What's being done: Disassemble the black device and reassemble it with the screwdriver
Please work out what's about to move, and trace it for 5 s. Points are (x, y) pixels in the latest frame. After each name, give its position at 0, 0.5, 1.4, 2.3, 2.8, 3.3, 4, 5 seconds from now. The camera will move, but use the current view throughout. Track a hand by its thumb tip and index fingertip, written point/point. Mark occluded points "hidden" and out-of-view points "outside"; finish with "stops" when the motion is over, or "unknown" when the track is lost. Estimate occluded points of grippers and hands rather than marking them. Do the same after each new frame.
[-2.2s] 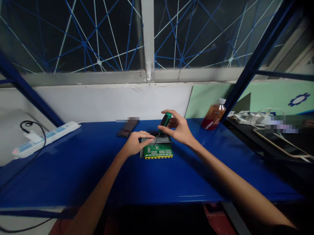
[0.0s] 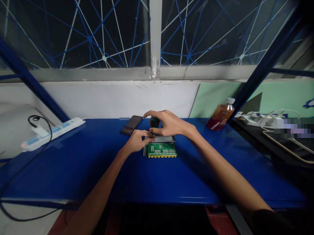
right hand: (153, 129)/(144, 118) (149, 128)/(147, 119) (152, 129)/(145, 122) (151, 132)/(145, 123) (148, 131)/(145, 123) (152, 130)/(151, 126) (153, 130)/(149, 125) (147, 130)/(151, 123)

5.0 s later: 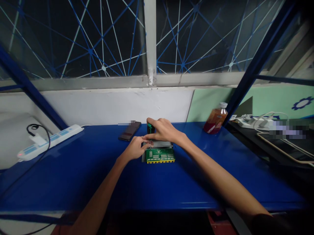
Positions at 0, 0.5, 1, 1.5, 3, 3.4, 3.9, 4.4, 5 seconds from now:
green and black screwdriver: (150, 129) (169, 114) (192, 141) (200, 149) (200, 149) (200, 149) (200, 149) hidden hidden
black device base with green circuit board: (159, 155) (160, 155) (160, 155) (162, 155) (159, 142) (156, 143) stops
left hand: (150, 144)/(154, 146) (151, 145)/(154, 143) (152, 147)/(154, 146) (153, 143)/(157, 146) (150, 141)/(153, 138) (150, 147)/(153, 143) (148, 151)/(147, 136) (150, 151)/(149, 137) (150, 154)/(149, 140)
right hand: (145, 136)/(149, 128) (163, 117)/(166, 113) (191, 144)/(187, 139) (182, 144)/(184, 137) (169, 146)/(166, 139) (169, 148)/(166, 142) (170, 148)/(166, 142) (172, 146)/(168, 141) (169, 148)/(168, 136)

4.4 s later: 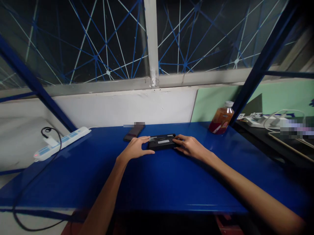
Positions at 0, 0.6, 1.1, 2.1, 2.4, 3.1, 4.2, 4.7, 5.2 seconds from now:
left hand: (154, 152)/(153, 138) (155, 155)/(153, 141) (154, 160)/(152, 144) (153, 158)/(154, 142) (153, 158)/(153, 143) (153, 158)/(152, 143) (153, 158)/(152, 143) (152, 155)/(150, 142) (151, 155)/(150, 143)
right hand: (176, 147)/(171, 142) (173, 149)/(172, 137) (172, 155)/(171, 140) (173, 156)/(171, 141) (174, 154)/(170, 141) (174, 156)/(171, 142) (176, 155)/(173, 142) (175, 152)/(173, 139) (174, 152)/(171, 138)

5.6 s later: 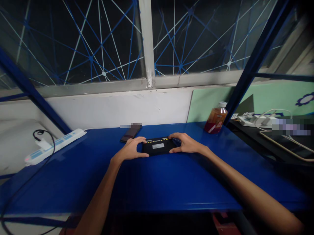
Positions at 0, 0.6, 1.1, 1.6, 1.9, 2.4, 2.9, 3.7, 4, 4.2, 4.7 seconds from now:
right hand: (171, 152)/(168, 139) (170, 152)/(168, 141) (171, 153)/(168, 139) (170, 153)/(168, 140) (170, 152)/(169, 141) (171, 155)/(168, 141) (171, 157)/(169, 142) (170, 160)/(171, 144) stops

